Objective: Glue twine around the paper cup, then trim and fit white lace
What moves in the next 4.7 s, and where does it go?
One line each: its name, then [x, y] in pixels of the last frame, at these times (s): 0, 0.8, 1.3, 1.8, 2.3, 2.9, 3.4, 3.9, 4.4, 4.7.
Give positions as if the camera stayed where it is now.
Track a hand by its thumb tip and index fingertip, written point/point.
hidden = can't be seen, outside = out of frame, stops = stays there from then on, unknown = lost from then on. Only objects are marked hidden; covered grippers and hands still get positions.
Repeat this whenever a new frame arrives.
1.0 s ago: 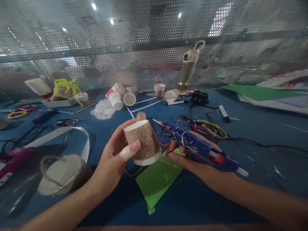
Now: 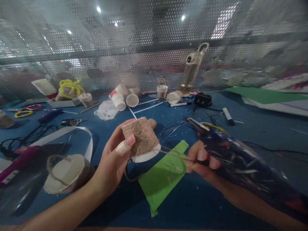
blue hot glue gun: [241, 164] [215, 168] [212, 172] [211, 172] [212, 172] [212, 172] [209, 167] [212, 172] stops
jute twine strand: [173, 154] [161, 159] hidden hidden hidden hidden hidden hidden hidden hidden
left hand: [134, 134]/[137, 122] [126, 132]/[130, 117] [129, 134]/[131, 117] [129, 135]/[131, 117] [129, 134]/[130, 116] [130, 132]/[130, 115] [129, 132]/[129, 118] [127, 132]/[129, 119] stops
right hand: [190, 163]/[202, 164] [187, 169]/[197, 173] [188, 173]/[201, 177] [189, 173]/[197, 179] [188, 171]/[198, 178] [189, 173]/[200, 178] [188, 167]/[198, 173] [188, 173]/[200, 178] [188, 171]/[198, 177] [189, 173]/[202, 178]

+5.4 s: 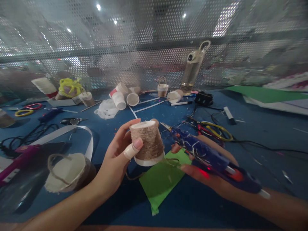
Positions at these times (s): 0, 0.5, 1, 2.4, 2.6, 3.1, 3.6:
twine-wrapped paper cup: [147, 143] [149, 144] [152, 147] [149, 145] [149, 143] [143, 144] [141, 140]
blue hot glue gun: [212, 158] [211, 149] [207, 145] [202, 140] [206, 139] [207, 144] [205, 151]
jute twine strand: [171, 161] [170, 158] [172, 156] [169, 151] [170, 149] [169, 153] [167, 148]
left hand: [139, 137]/[139, 121] [142, 138]/[141, 123] [145, 140]/[145, 125] [141, 138]/[142, 124] [140, 135]/[148, 125] [136, 133]/[140, 123] [134, 129]/[139, 121]
right hand: [179, 168]/[181, 149] [177, 159]/[183, 155] [175, 155]/[184, 152] [174, 148]/[179, 151] [176, 145]/[186, 150] [176, 152]/[183, 149] [176, 162]/[186, 160]

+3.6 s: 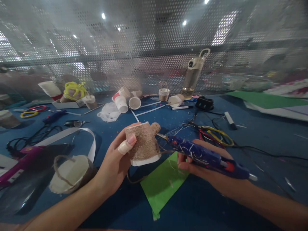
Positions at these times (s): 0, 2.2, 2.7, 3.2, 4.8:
twine-wrapped paper cup: [143, 144] hidden [142, 146] [149, 149] [158, 152]
blue hot glue gun: [206, 156] [211, 173] [216, 160] [213, 159] hidden
right hand: [177, 166]/[187, 165] [187, 173]/[203, 176] [187, 156]/[200, 164] [177, 170]/[182, 161] unknown

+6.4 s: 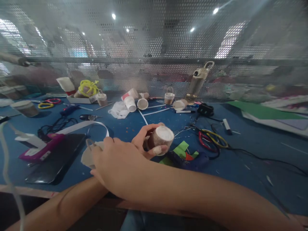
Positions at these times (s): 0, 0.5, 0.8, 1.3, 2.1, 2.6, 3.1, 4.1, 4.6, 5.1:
twine-wrapped paper cup: [160, 139] [163, 143] [167, 145] [167, 145] [166, 144] [167, 145] [165, 143] [165, 141] [161, 139] [160, 139]
blue hot glue gun: [195, 163] [195, 163] [195, 163] [195, 163] hidden hidden hidden [188, 167] [206, 161] [213, 155]
twine basket with white lace and handle: [92, 156] [97, 159] [98, 161] [98, 161] [97, 154] stops
small light green paper sheet: [172, 160] [172, 160] [172, 160] [172, 160] [172, 160] [172, 160] [172, 160] [172, 160] [178, 170] [178, 174]
left hand: [166, 147]/[159, 127] [169, 152]/[163, 130] [174, 156]/[168, 133] [174, 156]/[168, 134] [166, 155]/[169, 135] [163, 154]/[170, 137] [166, 153]/[166, 133] [167, 148]/[163, 128] [164, 141]/[157, 125] [162, 140]/[156, 123]
right hand: [100, 165]/[99, 160] [93, 173]/[105, 169] [84, 176]/[106, 170] [86, 176]/[107, 161] [160, 175]/[159, 162] [159, 172]/[159, 159] [165, 174]/[160, 157] [201, 169]/[182, 159] [208, 162]/[199, 157] unknown

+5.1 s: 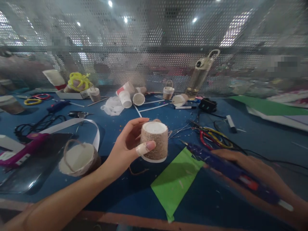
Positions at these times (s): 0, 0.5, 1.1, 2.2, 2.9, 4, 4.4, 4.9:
twine-wrapped paper cup: [154, 142] [152, 140] [155, 145] [159, 142] [162, 146] [154, 137] stops
blue hot glue gun: [219, 162] [234, 154] [196, 145] [215, 156] [214, 151] [217, 169] [216, 171] [214, 173]
jute twine strand: [170, 134] [172, 141] [170, 145] [179, 144] [178, 145] [169, 143] stops
left hand: [156, 143]/[150, 122] [146, 132]/[148, 119] [157, 144]/[156, 124] [163, 161]/[159, 126] [162, 153]/[160, 127] [149, 137]/[149, 122] [150, 139]/[150, 120] [152, 142]/[150, 122]

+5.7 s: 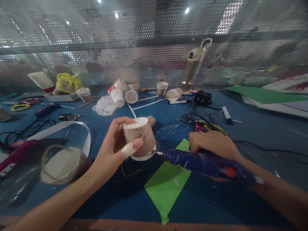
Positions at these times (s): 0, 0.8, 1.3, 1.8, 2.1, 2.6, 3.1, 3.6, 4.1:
twine-wrapped paper cup: [140, 139] [138, 138] [140, 139] [137, 138] [137, 138] [141, 140] [149, 146] [143, 143] [140, 141]
blue hot glue gun: [208, 165] [206, 163] [207, 169] [206, 159] [202, 153] [206, 145] [183, 135] [200, 131] [210, 140]
left hand: [141, 140]/[135, 125] [141, 139]/[132, 125] [140, 141]/[133, 126] [135, 138]/[130, 125] [134, 136]/[131, 123] [137, 137]/[135, 126] [142, 144]/[140, 130] [141, 140]/[137, 127] [136, 138]/[135, 125]
right hand: [193, 154]/[199, 156] [193, 152]/[200, 156] [194, 154]/[200, 157] [196, 155]/[205, 155] [192, 153]/[205, 152] [174, 151]/[184, 147] [164, 151]/[167, 134] [169, 143]/[171, 139] [176, 154]/[182, 143]

